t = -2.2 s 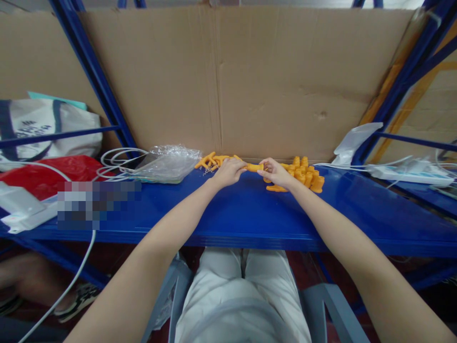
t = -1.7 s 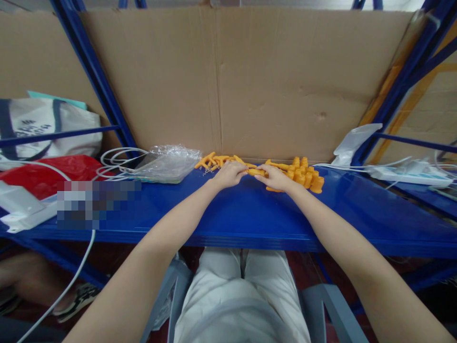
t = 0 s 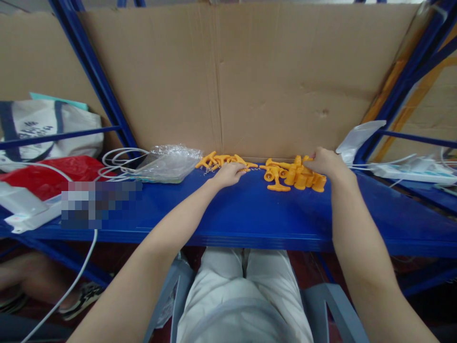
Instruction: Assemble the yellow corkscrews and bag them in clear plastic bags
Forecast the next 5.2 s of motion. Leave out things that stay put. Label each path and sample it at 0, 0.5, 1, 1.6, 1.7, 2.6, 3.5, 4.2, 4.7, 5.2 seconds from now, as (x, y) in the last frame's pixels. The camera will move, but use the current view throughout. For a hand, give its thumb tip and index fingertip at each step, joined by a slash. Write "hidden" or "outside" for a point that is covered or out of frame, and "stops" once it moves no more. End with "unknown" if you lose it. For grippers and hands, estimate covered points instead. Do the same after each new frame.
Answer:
yellow corkscrew sleeve: (308, 160) (294, 180) (295, 182) (296, 185) (297, 185) hidden hidden hidden hidden hidden
yellow T-handle with metal screw: (242, 171) (241, 170) (241, 168) (240, 165) (240, 160) (233, 157) hidden hidden hidden hidden
left hand: (244, 172)/(247, 171) (242, 171)/(245, 171) (241, 171)/(245, 172) (241, 168)/(246, 165) (241, 168)/(247, 164) (243, 172)/(237, 161) (232, 169)/(234, 164) (235, 174)/(237, 175) (235, 174)/(238, 173) (236, 174)/(239, 170)
right hand: (304, 162)/(307, 161) (290, 178)/(290, 174) unknown

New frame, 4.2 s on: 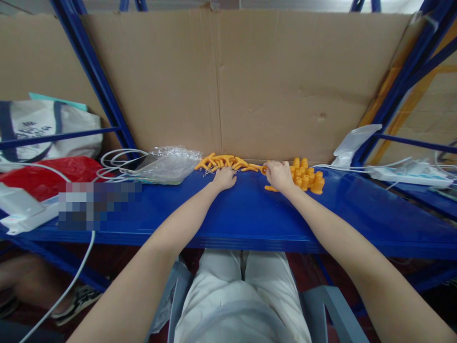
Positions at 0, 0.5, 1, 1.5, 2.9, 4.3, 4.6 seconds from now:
yellow corkscrew sleeve: (266, 171) (263, 172) (264, 172) (253, 170) (254, 170) (275, 166) (286, 163)
yellow T-handle with metal screw: hidden (252, 169) (251, 170) (240, 170) (239, 170) (241, 172) (242, 173)
right hand: (268, 168)/(263, 167) (265, 171)/(259, 171) (267, 170)/(261, 169) (261, 168)/(251, 167) (257, 175)/(252, 166) (274, 168)/(267, 162) (277, 166)/(282, 170)

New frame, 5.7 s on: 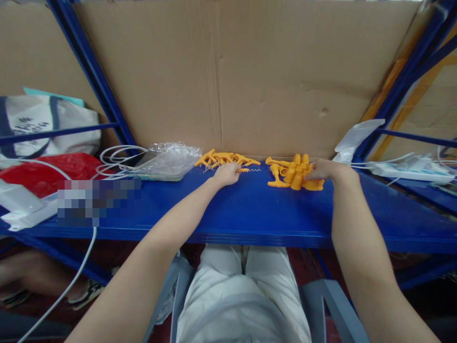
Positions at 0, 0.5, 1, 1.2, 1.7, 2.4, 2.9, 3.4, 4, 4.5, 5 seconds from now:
yellow T-handle with metal screw: (243, 170) (244, 171) (243, 171) (244, 172) (247, 174) (250, 170) (263, 158) (261, 158) (224, 153) stops
yellow T-handle with metal screw: (278, 184) (278, 184) (278, 184) (278, 184) hidden hidden hidden hidden hidden hidden (262, 181)
left hand: (236, 172)/(239, 173) (237, 173)/(239, 173) (237, 173)/(239, 174) (237, 172)/(241, 173) (237, 172)/(251, 169) (245, 169)/(256, 161) (257, 178)/(256, 181) (256, 178)/(256, 181) (227, 164)/(229, 165) (229, 166)/(231, 165) (238, 173)/(240, 173)

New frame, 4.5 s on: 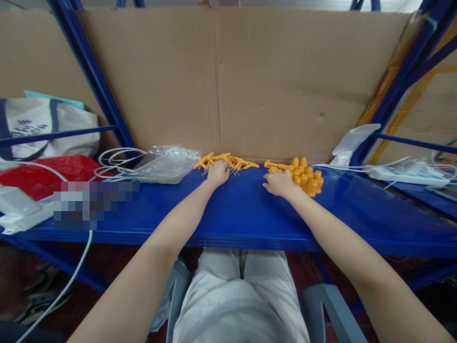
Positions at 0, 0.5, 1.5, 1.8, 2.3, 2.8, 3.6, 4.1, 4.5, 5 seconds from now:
yellow corkscrew sleeve: (273, 171) (271, 172) (251, 175) (255, 175) (259, 172) (259, 171) (259, 173) (258, 175) (267, 172) (276, 181)
yellow T-handle with metal screw: hidden (260, 184) (240, 183) (241, 172) (244, 173) (243, 172) (243, 173) (243, 174) (241, 172) (236, 167)
left hand: (228, 169)/(230, 168) (237, 176)/(238, 175) (243, 183)/(243, 182) (242, 174)/(248, 174) (248, 175)/(250, 175) (249, 175)/(248, 176) (247, 176)/(247, 176) (248, 178)/(248, 177) (245, 173)/(242, 174) (238, 170)/(241, 170)
right hand: (263, 183)/(265, 180) (258, 185)/(259, 185) (261, 182)/(250, 179) (259, 172)/(259, 162) (258, 169)/(256, 169) (258, 174)/(254, 169) (257, 176)/(253, 169) (257, 177)/(249, 170) (267, 173)/(257, 166) (276, 177)/(266, 172)

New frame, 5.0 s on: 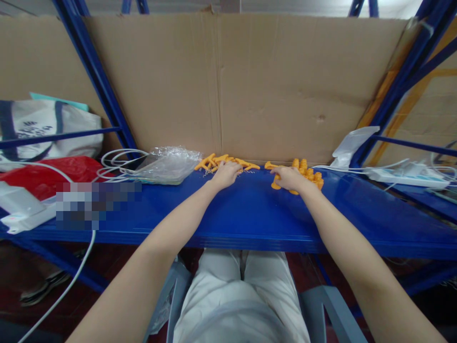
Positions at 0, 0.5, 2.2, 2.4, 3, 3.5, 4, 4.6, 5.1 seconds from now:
yellow corkscrew sleeve: hidden hidden (272, 167) (271, 166) (265, 169) (257, 166) (253, 178) (255, 173) (255, 172)
yellow T-handle with metal screw: hidden hidden hidden hidden hidden (245, 165) (238, 177) (242, 174) (243, 174)
yellow corkscrew with sleeve: hidden hidden hidden hidden hidden hidden (245, 183) (256, 185) (256, 185)
left hand: (238, 171)/(241, 172) (235, 173)/(243, 174) (232, 172)/(235, 166) (233, 173)/(234, 166) (230, 175)/(234, 174) (234, 176)/(237, 170) (234, 172)/(240, 169) (246, 176)/(244, 172) (246, 177)/(243, 172)
right hand: (276, 178)/(267, 173) (277, 181)/(269, 176) (276, 168)/(276, 165) (275, 171)/(275, 170) (273, 173)/(271, 167) (258, 170)/(255, 166) (248, 181)/(247, 182) (253, 175)/(251, 173) (256, 175)/(253, 172)

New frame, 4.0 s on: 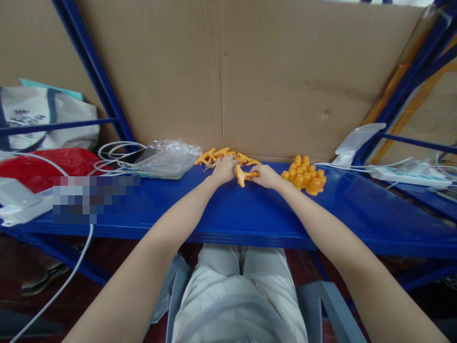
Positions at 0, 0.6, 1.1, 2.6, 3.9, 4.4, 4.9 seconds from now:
yellow corkscrew sleeve: (255, 174) (257, 169) (256, 168) (256, 169) (285, 156) (287, 167) (287, 168)
yellow corkscrew with sleeve: (246, 179) (257, 181) stops
left hand: (235, 167)/(241, 165) (247, 172)/(246, 167) (247, 173)/(244, 168) (240, 171)/(241, 160) stops
right hand: (249, 177)/(248, 178) (255, 171)/(252, 169) (258, 171)/(255, 168) (252, 173)/(252, 168) (278, 158)/(280, 155) (287, 168)/(280, 163) (256, 168)/(250, 166)

